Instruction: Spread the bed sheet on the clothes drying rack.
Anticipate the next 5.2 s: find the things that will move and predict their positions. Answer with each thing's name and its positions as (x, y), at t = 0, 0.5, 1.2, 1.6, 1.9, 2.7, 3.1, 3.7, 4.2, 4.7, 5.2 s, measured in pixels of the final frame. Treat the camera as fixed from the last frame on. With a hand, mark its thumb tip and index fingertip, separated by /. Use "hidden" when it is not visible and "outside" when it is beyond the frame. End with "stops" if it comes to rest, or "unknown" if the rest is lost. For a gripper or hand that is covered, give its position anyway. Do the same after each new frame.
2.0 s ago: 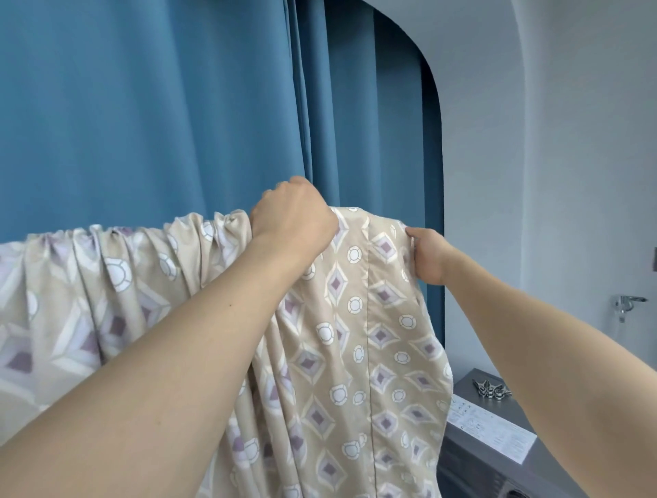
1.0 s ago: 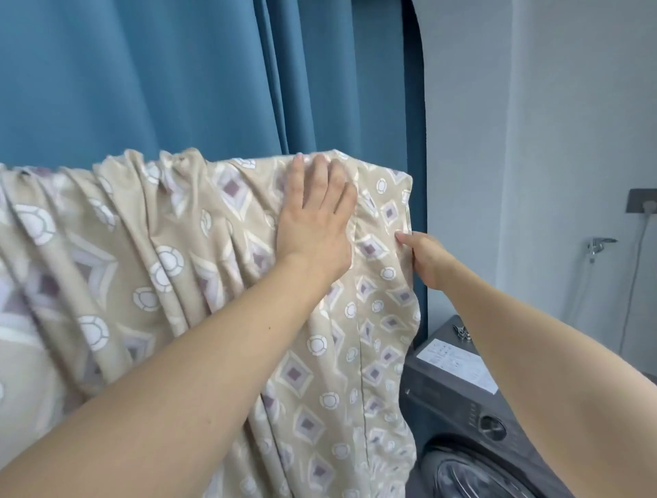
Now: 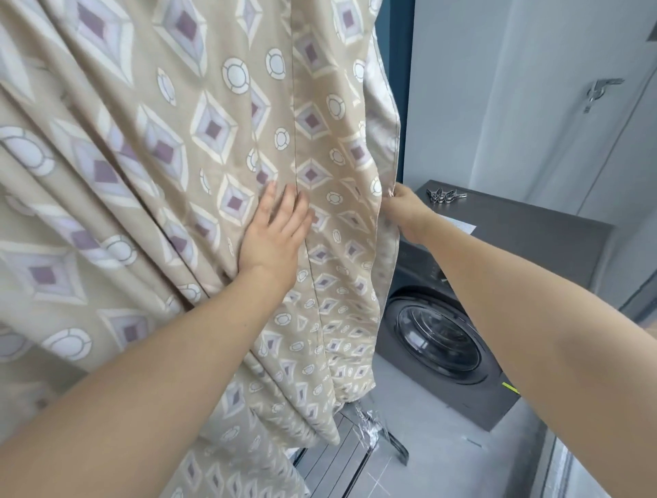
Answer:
beige diamond-patterned bed sheet: (200, 226) (196, 228) (203, 263) (217, 270) (228, 270) (218, 252) (168, 187) (214, 178) (188, 153) (147, 138) (99, 138)
left hand: (298, 245)/(316, 199) (288, 253)/(302, 207) (278, 304)/(283, 302) (300, 320)/(304, 324) (307, 325)/(311, 327) (319, 270)/(316, 238) (310, 180)/(309, 140) outside outside outside outside
right hand: (368, 202)/(366, 202) (384, 213)/(395, 223) (374, 299)/(373, 309) (381, 311)/(381, 319) (397, 310)/(392, 311) (387, 245)/(383, 247) (378, 144)/(355, 171) (362, 35)/(353, 46) outside outside outside

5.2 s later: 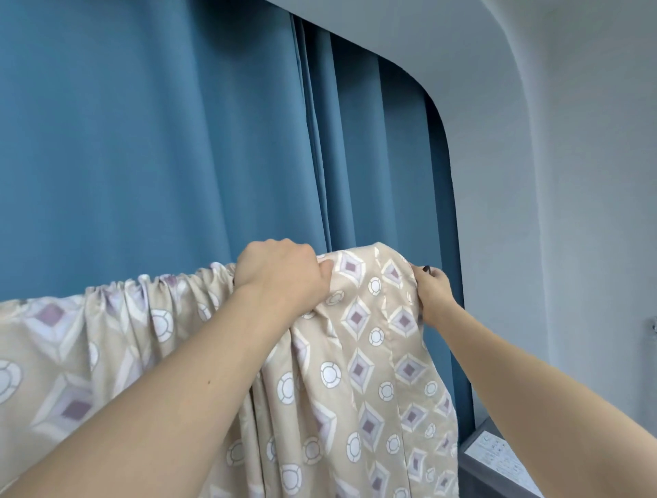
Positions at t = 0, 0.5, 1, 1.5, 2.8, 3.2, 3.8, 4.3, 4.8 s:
beige diamond-patterned bed sheet: (272, 390) (276, 400) (271, 396) (200, 421) outside outside outside outside outside
left hand: (325, 250)/(299, 270) (320, 256)/(299, 269) (315, 260)/(304, 264) (253, 261)/(242, 266) (68, 289)/(43, 302) (56, 308)/(66, 295) outside outside outside
right hand: (403, 267)/(420, 280) (404, 253)/(402, 281) (371, 225)/(356, 246) (365, 232)/(379, 258) (274, 242)/(294, 279) (184, 258)/(192, 301) (179, 258)/(184, 306) (6, 282)/(16, 336) outside

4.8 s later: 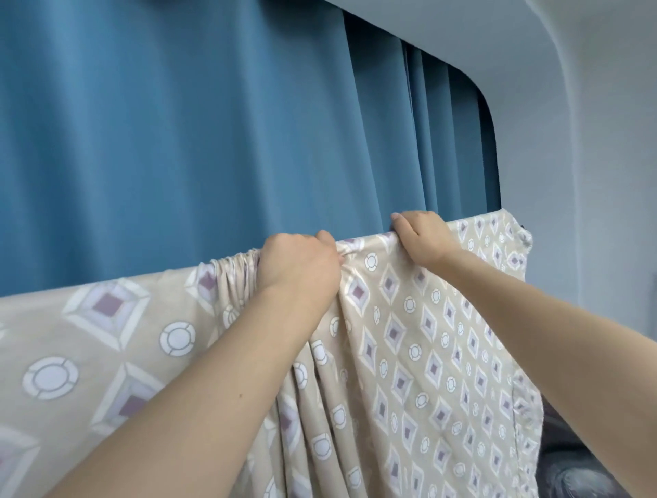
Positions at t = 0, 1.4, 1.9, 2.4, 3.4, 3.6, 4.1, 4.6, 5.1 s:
beige diamond-patterned bed sheet: (313, 375) (249, 393) (217, 410) (128, 454) outside outside outside outside outside
left hand: (338, 242)/(324, 247) (270, 261)/(246, 266) (257, 265)/(233, 264) (131, 248)/(84, 296) (84, 311)/outside (17, 341)/outside outside outside outside
right hand: (397, 211)/(407, 240) (362, 223)/(382, 250) (281, 224)/(312, 258) (280, 223)/(309, 261) (125, 254)/(179, 290) (151, 251)/(204, 287) outside/(68, 301) outside outside

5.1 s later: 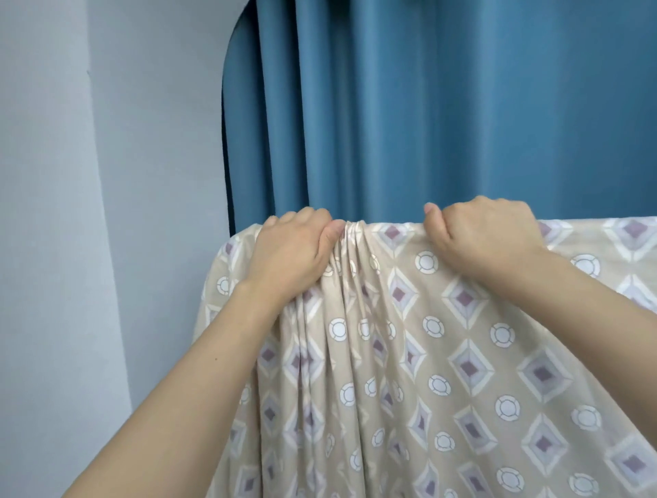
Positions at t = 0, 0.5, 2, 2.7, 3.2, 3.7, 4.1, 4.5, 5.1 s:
beige diamond-patterned bed sheet: (416, 365) (385, 365) (383, 369) (380, 370) (388, 370) (387, 374) (413, 364) (517, 369) outside
left hand: (339, 219)/(323, 233) (242, 216)/(255, 225) (234, 233)/(232, 248) (260, 221)/(272, 232) (201, 264)/(212, 278) (209, 240)/(222, 277) (324, 172)/(308, 213) (507, 185)/(450, 232) outside
right hand: (434, 200)/(463, 239) (342, 201)/(374, 239) (349, 201)/(378, 237) (346, 202)/(378, 239) (361, 205)/(397, 243) (348, 207)/(390, 243) (368, 181)/(396, 221) outside outside

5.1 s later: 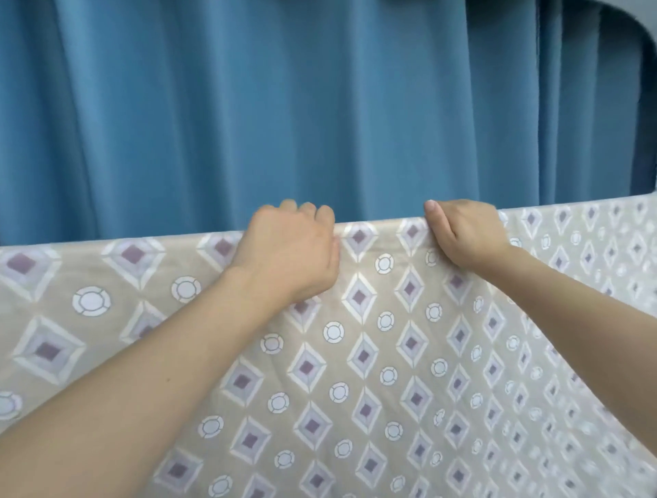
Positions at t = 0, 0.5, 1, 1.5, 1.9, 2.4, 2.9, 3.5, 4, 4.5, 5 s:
beige diamond-patterned bed sheet: (334, 365) (406, 338) (476, 318) (503, 301) (556, 295) (581, 294) (572, 293) (538, 301) (527, 333) (522, 359) (526, 366)
left hand: (336, 226)/(315, 225) (424, 203)/(405, 227) (487, 206)/(479, 224) (536, 211)/(532, 221) (616, 204)/(597, 203) outside/(642, 205) (650, 195)/(630, 204) (653, 329)/outside (641, 390)/(649, 363) (647, 439)/(646, 418) (645, 432)/(647, 413)
right hand: (431, 200)/(449, 229) (502, 194)/(518, 224) (554, 189)/(573, 214) (600, 184)/(617, 207) (655, 180)/outside outside outside outside/(648, 280) outside/(648, 400) (642, 385)/(633, 386) outside/(637, 369)

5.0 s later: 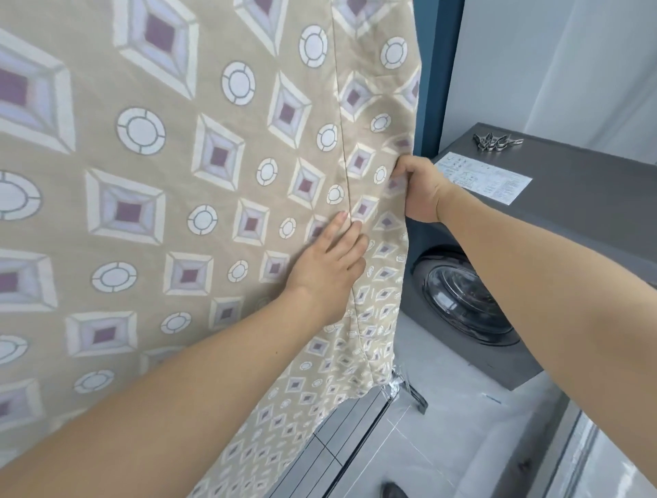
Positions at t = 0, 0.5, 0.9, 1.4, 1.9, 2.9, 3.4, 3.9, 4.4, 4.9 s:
beige diamond-patterned bed sheet: (205, 226) (194, 189) (192, 175) (114, 206) outside outside hidden hidden hidden hidden
left hand: (351, 274)/(366, 241) (349, 261)/(370, 223) (362, 246)/(380, 201) (303, 284)/(316, 220) outside unknown
right hand: (391, 180)/(372, 175) (380, 161)/(369, 165) (403, 159)/(408, 157) (375, 198)/(410, 156) (113, 410)/(119, 350) unknown

